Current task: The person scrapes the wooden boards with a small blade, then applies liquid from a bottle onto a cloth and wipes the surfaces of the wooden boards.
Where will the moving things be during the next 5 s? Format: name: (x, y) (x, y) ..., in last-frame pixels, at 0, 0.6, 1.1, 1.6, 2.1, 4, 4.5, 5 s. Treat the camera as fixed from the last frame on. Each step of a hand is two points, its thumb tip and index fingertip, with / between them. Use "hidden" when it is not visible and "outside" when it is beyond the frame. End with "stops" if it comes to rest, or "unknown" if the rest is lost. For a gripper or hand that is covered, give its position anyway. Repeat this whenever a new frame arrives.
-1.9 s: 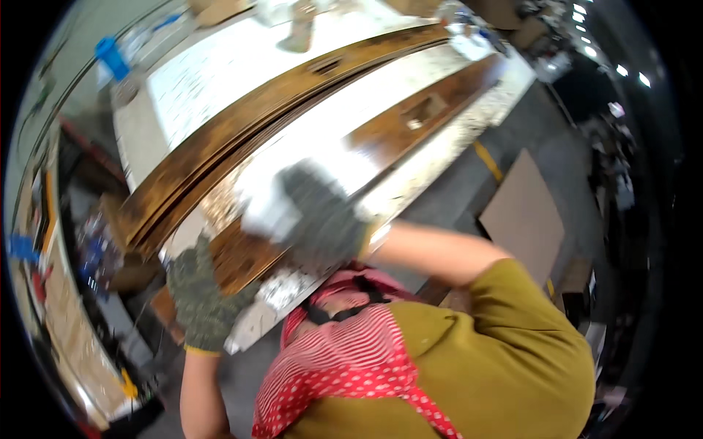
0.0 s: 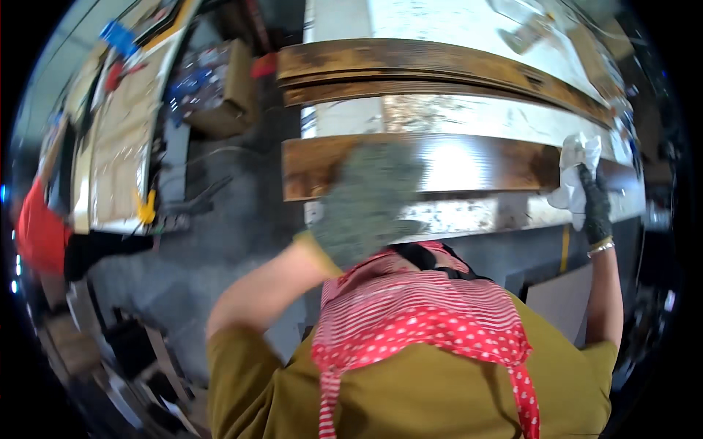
white wiping cloth: (576, 170) (247, 190) (283, 85) (613, 192) (603, 230) (609, 153) (623, 160) (615, 152)
long slotted wooden board: (538, 168) (538, 168) (538, 168) (550, 161) (558, 123) (517, 73) stops
left hand: (415, 226)/(418, 166) (473, 180)/(463, 141) (455, 194)/(447, 160) (559, 151)/(552, 136) (559, 115)/(554, 97) (534, 190)/(548, 148) (528, 189)/(539, 142) (538, 187)/(548, 146)
right hand: (571, 168)/(572, 150) (256, 197)/(264, 182) (295, 95)/(292, 83) (626, 203)/(625, 191) (616, 234)/(612, 230) (617, 159)/(605, 145) (626, 161)/(621, 155) (605, 155)/(608, 148)

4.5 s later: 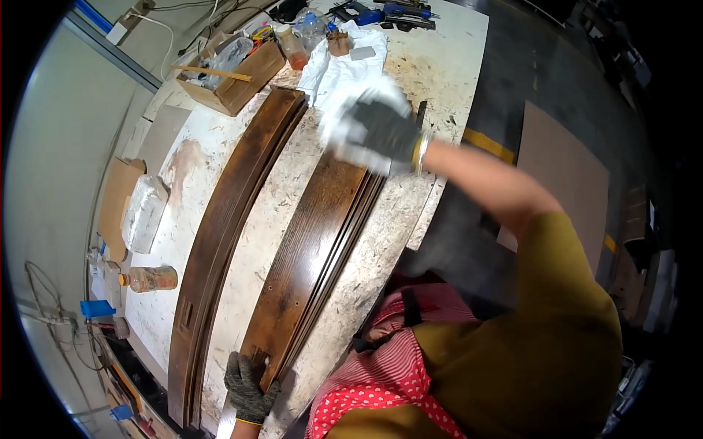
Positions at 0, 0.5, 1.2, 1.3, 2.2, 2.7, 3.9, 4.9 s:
white wiping cloth: (357, 119) (339, 126) (287, 247) (259, 331) (305, 228) (238, 381) outside outside
left hand: (279, 385)/(240, 358) (278, 383)/(242, 356) (283, 378)/(247, 355) (287, 372)/(250, 344) (267, 398)/(227, 382) (226, 426)/(214, 417) outside/(213, 437) (241, 431)/(231, 423)
right hand: (361, 110)/(347, 115) (331, 168)/(328, 144) (290, 277)/(286, 241) (284, 357)/(256, 331) (310, 252)/(305, 223) (264, 397)/(240, 379) outside outside

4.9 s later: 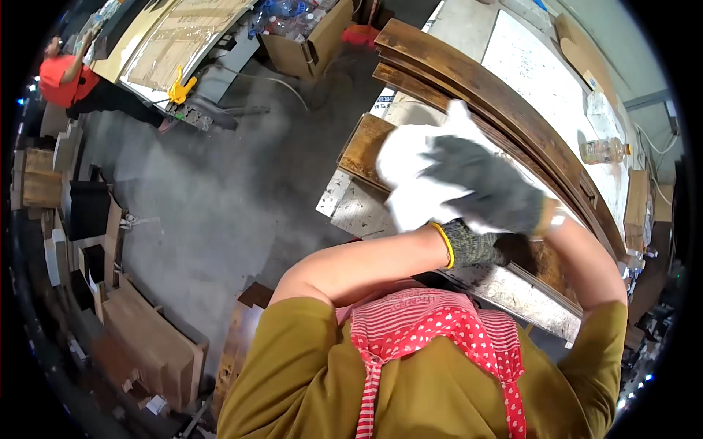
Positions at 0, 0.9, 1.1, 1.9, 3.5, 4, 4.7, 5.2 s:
white wiping cloth: (420, 170) (548, 153) (604, 303) (581, 335) (610, 325) (606, 329) (596, 304) (603, 312)
long slotted wooden board: (549, 263) (549, 263) (549, 263) (558, 266) (581, 183) stops
left hand: (501, 250)/(503, 225) (490, 244)/(501, 200) (547, 246)/(552, 223) (560, 299)/(566, 286) (536, 283)/(565, 243) (539, 280)/(567, 247) (543, 290)/(574, 259) (545, 291)/(577, 262)
right hand: (452, 196)/(438, 169) (567, 176)/(547, 154) (608, 309)/(608, 296) (587, 343)/(587, 333) (608, 317)/(606, 313) (608, 322)/(610, 320) (592, 308)/(606, 297) (601, 311)/(608, 302)

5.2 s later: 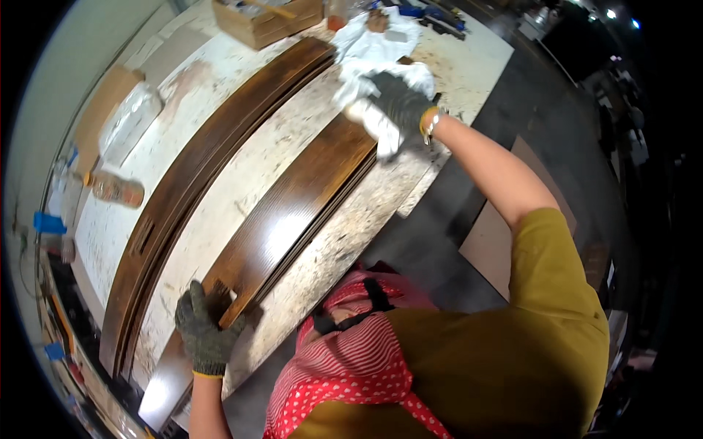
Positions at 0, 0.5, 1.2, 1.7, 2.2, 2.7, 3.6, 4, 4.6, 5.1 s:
white wiping cloth: (376, 101) (419, 86) (417, 80) (399, 95) (319, 154) (281, 232) (166, 392) (121, 379) (151, 414) (156, 415)
left hand: (241, 318)/(195, 284) (239, 320)/(193, 286) (244, 318)/(200, 282) (220, 353)/(172, 322) (222, 356)/(170, 329) (162, 381)/(144, 370) (155, 399)/(142, 388) (164, 407)/(154, 398) (195, 387)/(182, 361) (188, 392)/(177, 368)
right hand: (368, 110)/(358, 90) (381, 118)/(379, 94) (387, 85)/(397, 64) (362, 131)/(364, 97) (332, 177)/(318, 145) (307, 238)/(291, 220) (188, 398)/(166, 400) (119, 384)/(111, 368) (159, 417)/(152, 415) (164, 417)/(155, 416)

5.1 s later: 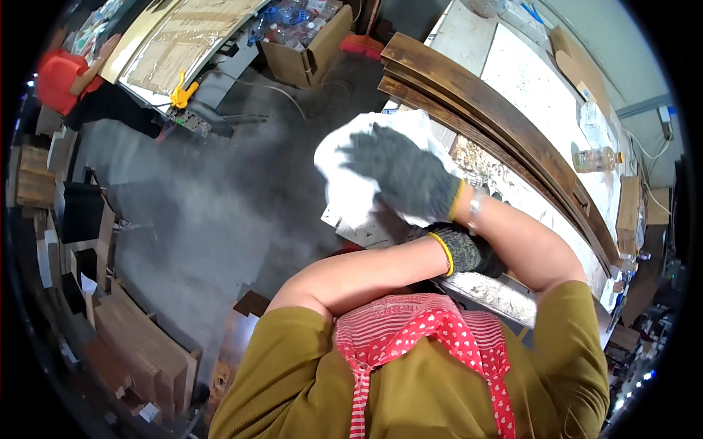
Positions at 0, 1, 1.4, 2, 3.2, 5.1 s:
white wiping cloth: (362, 165) (577, 335) (558, 339) (552, 347) (590, 299) (601, 323)
long slotted wooden board: (554, 274) (561, 279) (568, 277) (581, 190) stops
left hand: (499, 268)/(505, 241) (566, 280)/(561, 266) (570, 271)/(572, 258) (581, 180)/(579, 167) (558, 268)/(558, 252) (574, 294)/(588, 288)
right hand: (372, 187)/(351, 156) (587, 348)/(588, 341) (569, 344)/(566, 339) (561, 350)/(557, 348) (582, 311)/(586, 298) (605, 323)/(610, 316)

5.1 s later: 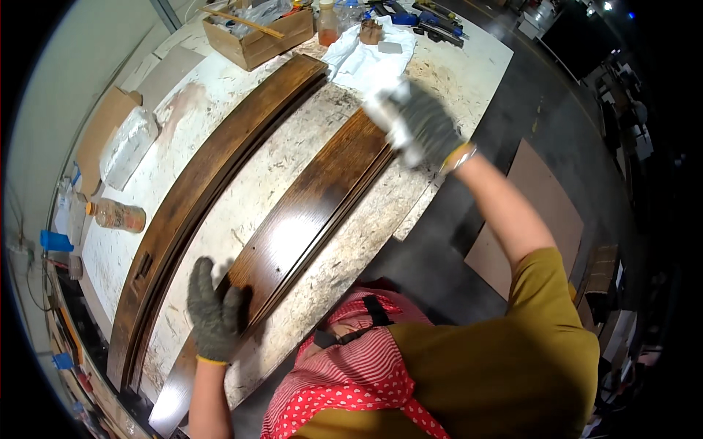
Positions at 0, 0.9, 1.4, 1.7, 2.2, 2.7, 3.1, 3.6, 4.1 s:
white wiping cloth: (395, 119) (368, 135) (370, 140) (259, 268) (244, 291) (258, 316) (178, 396) (173, 404) (169, 416)
left hand: (243, 293)/(228, 274) (261, 273)/(239, 248) (175, 375)/(169, 367) (171, 364)/(170, 358) (180, 361)/(174, 355) (176, 378)/(160, 365) (165, 394)/(161, 386) (166, 395)/(159, 384) (159, 404)/(152, 392)
right hand: (393, 111)/(392, 83) (345, 129)/(342, 125) (351, 140)/(347, 127) (259, 282)/(252, 260) (256, 285)/(239, 274) (252, 299)/(237, 288) (188, 398)/(174, 393) (187, 408)/(176, 404) (180, 423)/(173, 420)

